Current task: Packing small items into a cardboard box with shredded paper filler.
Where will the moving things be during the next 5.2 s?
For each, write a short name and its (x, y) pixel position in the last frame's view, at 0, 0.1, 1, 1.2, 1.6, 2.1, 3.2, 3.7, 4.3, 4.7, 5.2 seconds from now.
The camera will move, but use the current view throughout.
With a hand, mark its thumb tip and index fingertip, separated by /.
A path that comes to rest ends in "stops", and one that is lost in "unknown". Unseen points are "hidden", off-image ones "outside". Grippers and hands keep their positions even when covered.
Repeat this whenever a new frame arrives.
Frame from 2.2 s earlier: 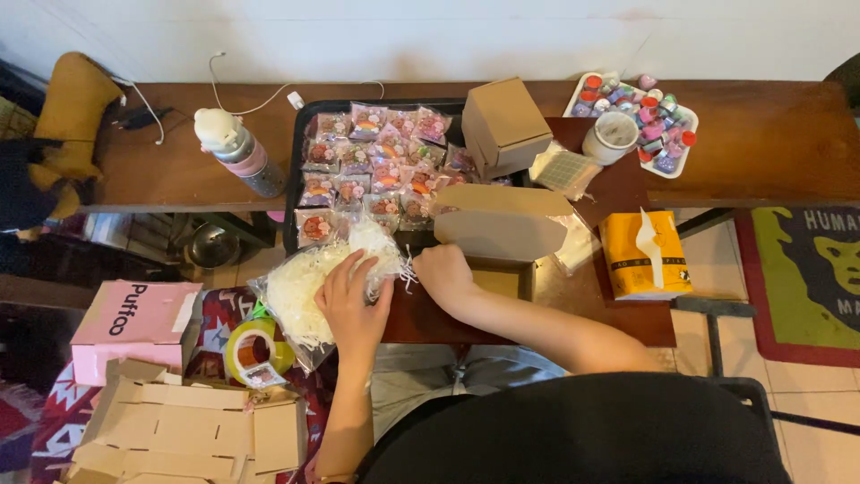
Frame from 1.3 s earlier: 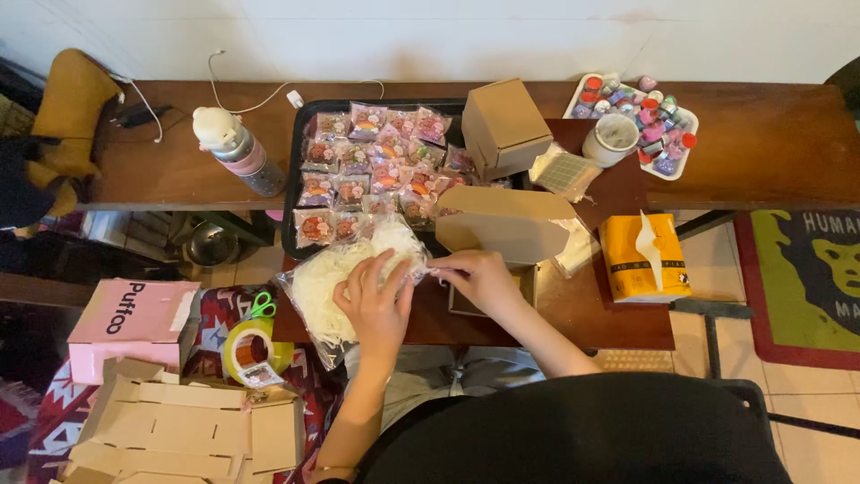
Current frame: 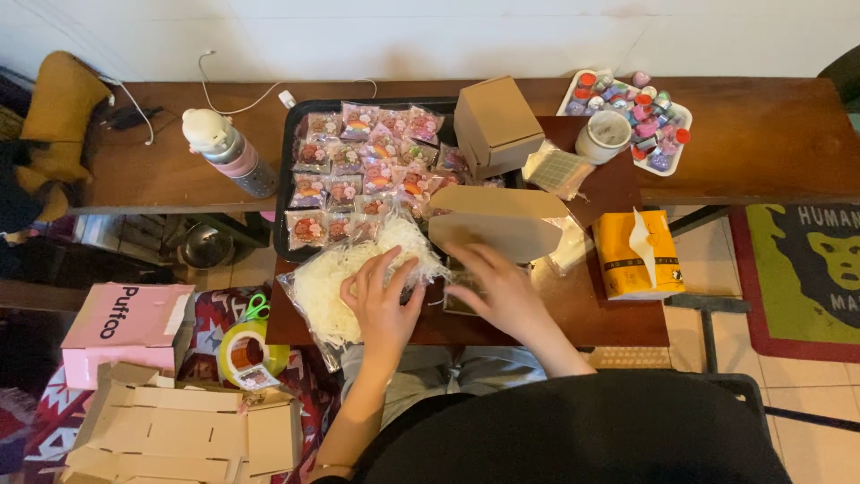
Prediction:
clear bag of shredded paper: (352, 284) (352, 283) (342, 286) (346, 287) (343, 289) (347, 283) (331, 279) (340, 279) (335, 281) (343, 278) (343, 278)
clump of white shredded paper: (430, 270) (430, 273) (455, 268) (458, 273) (473, 270) (467, 285) (464, 283) (457, 293) (472, 292) (477, 291) (484, 291)
left hand: (421, 281)/(412, 260) (422, 281)/(416, 261) (408, 277)/(404, 261) (418, 279)/(414, 263) (407, 277)/(401, 266) (405, 270)/(401, 259) (380, 258)/(374, 248) (394, 261)/(387, 251) (415, 274)/(403, 257) (436, 294)/(440, 279) (432, 276)/(425, 276)
right hand: (446, 285)/(451, 244) (443, 287)/(440, 259) (506, 285)/(503, 262) (473, 312)/(475, 258) (506, 270)/(501, 262) (488, 308)/(482, 278) (488, 286)/(477, 277) (426, 274)/(431, 240) (478, 293)/(479, 284) (473, 287)/(477, 270) (495, 268)/(494, 255)

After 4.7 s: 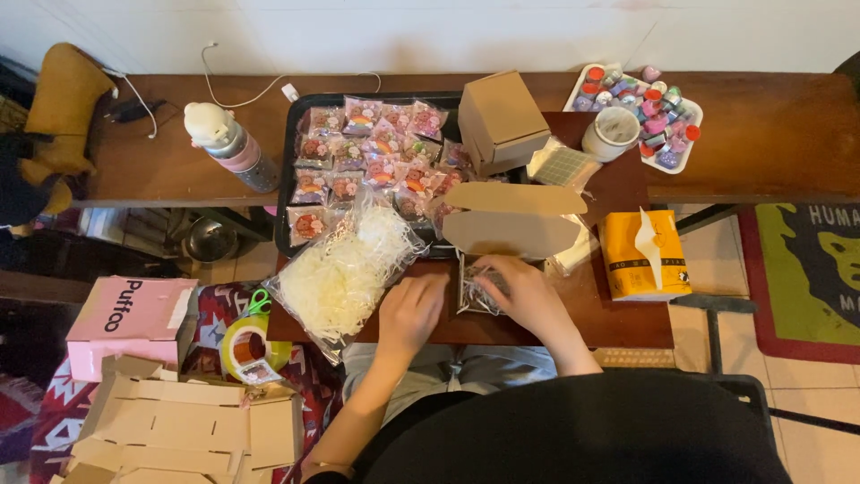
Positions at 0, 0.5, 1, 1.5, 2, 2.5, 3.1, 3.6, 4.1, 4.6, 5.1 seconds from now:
clump of white shredded paper: (481, 288) (488, 287) (507, 286) (505, 284) (482, 286) (480, 280) (497, 278) (493, 284) (506, 285) (496, 285) (510, 287)
left hand: (439, 290)/(444, 275) (436, 272)/(428, 271) (480, 291)/(479, 283) (498, 308)/(497, 296) (459, 274)/(450, 261) (484, 305)/(471, 304) (483, 293)/(471, 280) (468, 321)/(460, 295) (483, 303)/(479, 298) (463, 324)/(470, 319) (507, 322)/(491, 311)
right hand: (477, 283)/(481, 266) (499, 264)/(498, 251) (532, 281)/(538, 259) (515, 291)/(509, 280) (503, 284)/(495, 280) (500, 284)/(498, 274) (523, 262)/(523, 251) (522, 282)/(512, 271) (566, 263)/(550, 252) (523, 273)/(518, 263) (416, 200)/(401, 171)

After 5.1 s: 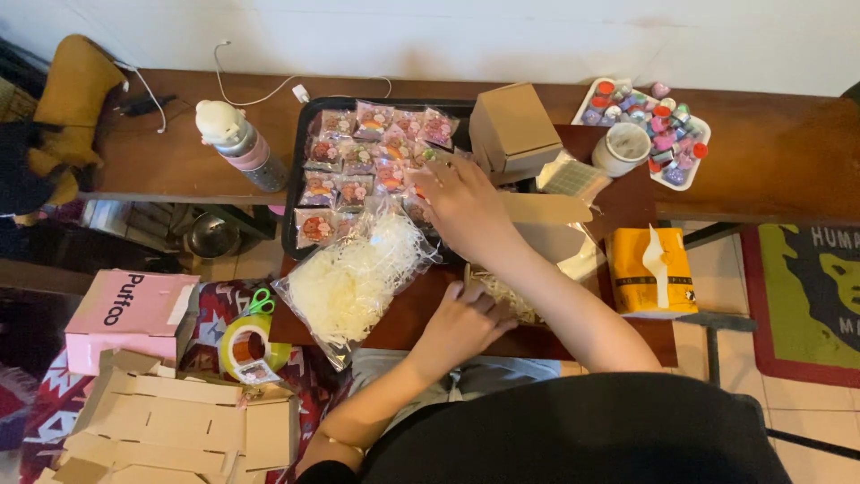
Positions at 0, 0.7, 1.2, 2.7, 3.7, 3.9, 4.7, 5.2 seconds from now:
small pink wrapped packet: hidden (447, 200) (482, 288) (493, 288) stops
small pink wrapped packet: hidden hidden hidden (442, 179) (532, 294) (526, 293) stops
small pink wrapped packet: hidden hidden (463, 183) (463, 183) (463, 183) (463, 183) (449, 179) (433, 153)
left hand: (512, 328)/(497, 317) (494, 328)/(481, 297) (479, 308)/(467, 288) (427, 197)/(408, 175) (514, 300)/(516, 287) (487, 287)/(490, 268) (424, 224)/(411, 201) (437, 225)/(435, 204)
right hand: (428, 203)/(414, 174) (448, 219)/(444, 163) (494, 306)/(486, 281) (545, 277)/(535, 271) (551, 275)/(548, 270) (523, 261)/(520, 254) (434, 176)/(430, 159) (435, 157)/(433, 146)

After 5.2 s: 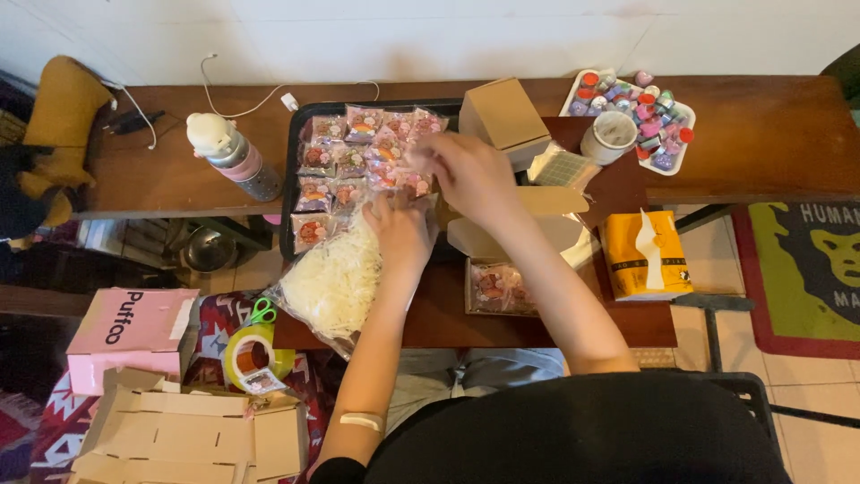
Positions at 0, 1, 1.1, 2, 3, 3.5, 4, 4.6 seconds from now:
small brown cardboard mailer box: (512, 259) (512, 259) (512, 259) (512, 259) (515, 282) (507, 301) (501, 297) (499, 301)
small wrapped packet with dark treat: (419, 211) (501, 283) (504, 287) (505, 283) (505, 283) (505, 283) (505, 283) hidden
small pink wrapped packet: (422, 156) (531, 287) (534, 288) (538, 288) (538, 288) (538, 288) (538, 288) hidden
left hand: (430, 227)/(427, 206) (493, 304)/(507, 281) (494, 318)/(509, 289) (496, 302)/(483, 254) (500, 335)/(468, 288) (485, 344)/(470, 287) (473, 321)/(457, 279) (472, 341)/(461, 287)
right hand: (424, 159)/(422, 149) (531, 300)/(531, 283) (535, 300)/(535, 278) (576, 280)/(589, 266) (568, 294)/(572, 275) (556, 306)/(557, 278) (537, 312)/(547, 281) (528, 328)/(546, 304)

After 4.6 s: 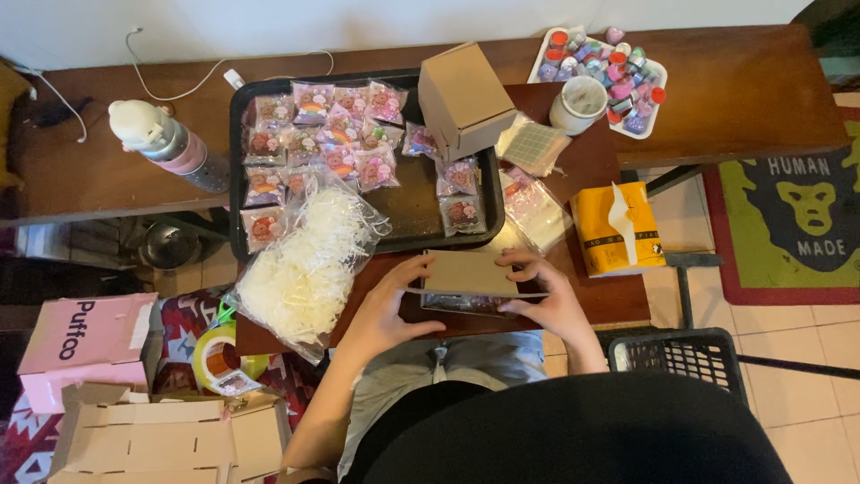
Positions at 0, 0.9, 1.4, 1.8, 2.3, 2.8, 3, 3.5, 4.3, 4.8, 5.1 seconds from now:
small brown cardboard mailer box: (469, 281) (469, 278) (468, 284) (476, 276) (468, 260) (459, 266) (458, 268) (460, 276) stops
left hand: (442, 325)/(429, 270) (444, 298)/(430, 263) (433, 317)/(429, 276) (443, 305)/(430, 256) (451, 293)/(414, 236) (445, 291)/(409, 255) (443, 287)/(412, 263) (442, 293)/(415, 244) (480, 321)/(471, 285) (482, 322)/(469, 286) (479, 312)/(467, 286)
right hand: (500, 307)/(518, 281) (478, 287)/(500, 260) (494, 318)/(486, 272) (506, 296)/(506, 263) (505, 255)/(507, 237) (487, 292)/(506, 241) (493, 292)/(508, 245) (506, 294)/(515, 274) (502, 302)/(498, 285) (505, 307)/(498, 300) (501, 307)/(498, 298)

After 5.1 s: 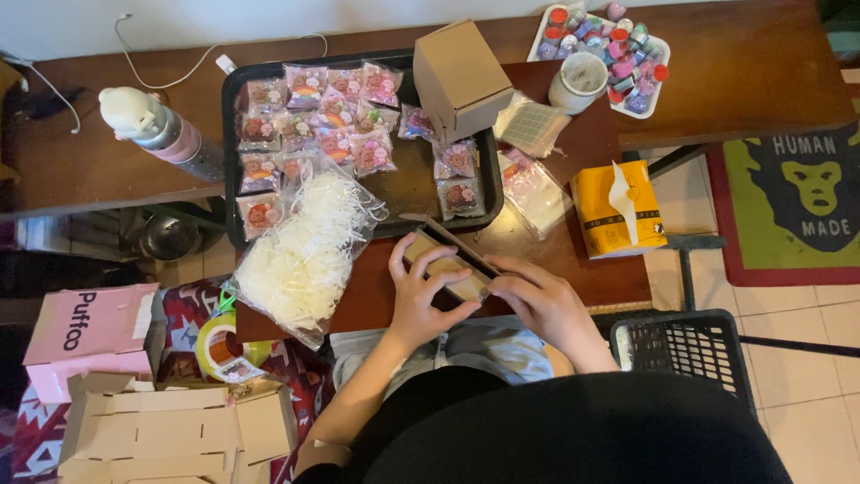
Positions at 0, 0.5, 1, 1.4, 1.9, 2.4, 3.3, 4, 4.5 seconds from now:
left hand: (477, 302)/(464, 277) (483, 310)/(464, 279) (481, 308)/(462, 274) (480, 305)/(461, 274) (478, 308)/(406, 250) (475, 304)/(389, 236) (477, 307)/(396, 229) (480, 307)/(397, 230) (433, 266)/(402, 223)
right hand: (499, 297)/(495, 288) (495, 300)/(495, 287) (508, 300)/(497, 284) (504, 296)/(500, 280) (494, 303)/(486, 276) (477, 279)/(479, 234) (416, 231)/(406, 231) (412, 234)/(404, 236) (413, 236)/(407, 239)

